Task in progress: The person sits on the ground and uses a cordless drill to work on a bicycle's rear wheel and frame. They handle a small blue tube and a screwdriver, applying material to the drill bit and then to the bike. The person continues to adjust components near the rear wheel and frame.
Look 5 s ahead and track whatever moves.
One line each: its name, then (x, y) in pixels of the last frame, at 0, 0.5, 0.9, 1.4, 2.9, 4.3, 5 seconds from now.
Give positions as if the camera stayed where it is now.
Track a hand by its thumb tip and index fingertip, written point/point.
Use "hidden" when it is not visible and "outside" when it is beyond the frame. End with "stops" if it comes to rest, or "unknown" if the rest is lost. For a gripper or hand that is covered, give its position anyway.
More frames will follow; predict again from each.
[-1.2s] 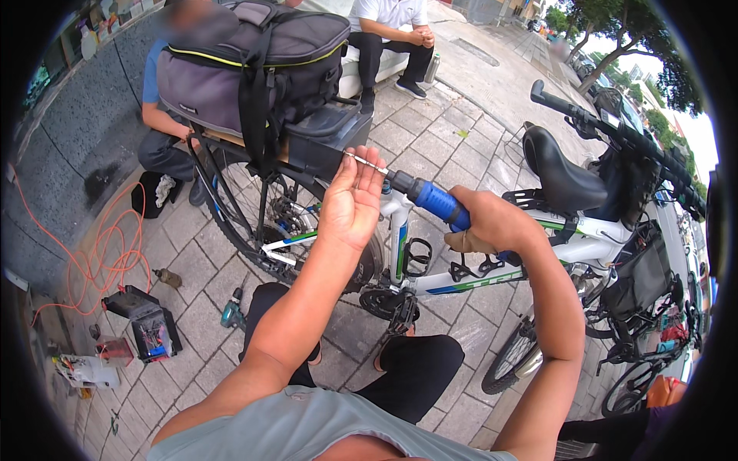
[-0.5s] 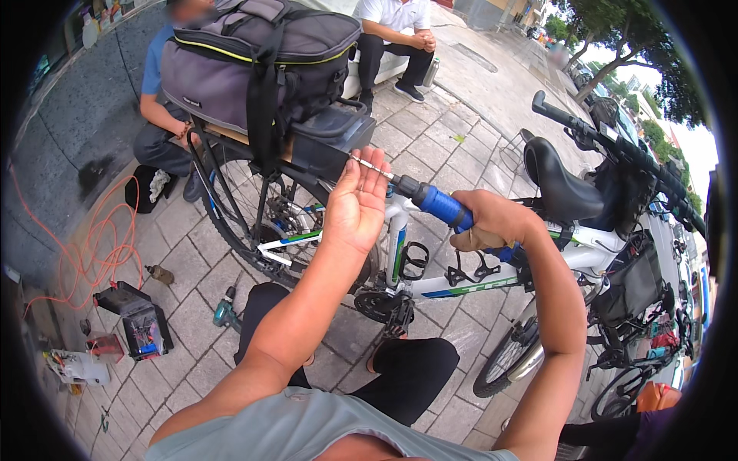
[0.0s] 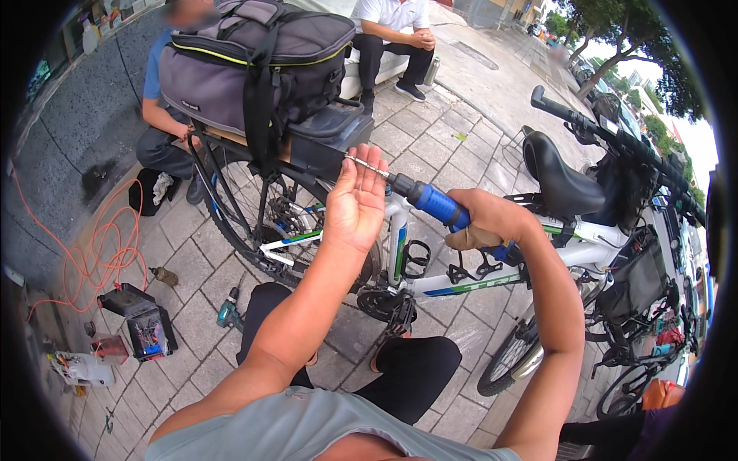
blue cordless drill: (443, 209) (442, 214) (442, 214) (444, 211) (417, 286) (434, 228) (432, 229)
black battery box end cover: (361, 134) (361, 134) (361, 134) (361, 134) (361, 134) (361, 134) (371, 157)
left hand: (346, 160)/(354, 151) (351, 161)/(355, 152) (351, 161)/(355, 152) (351, 159)/(357, 150) (322, 242)/(333, 251) (350, 187)/(362, 186) (334, 179)/(348, 178)
right hand: (453, 244)/(457, 220) (450, 251)/(454, 226) (449, 250)/(453, 225) (455, 246)/(448, 229) (415, 324)/(420, 282) (443, 262)/(434, 240) (444, 261)/(437, 240)

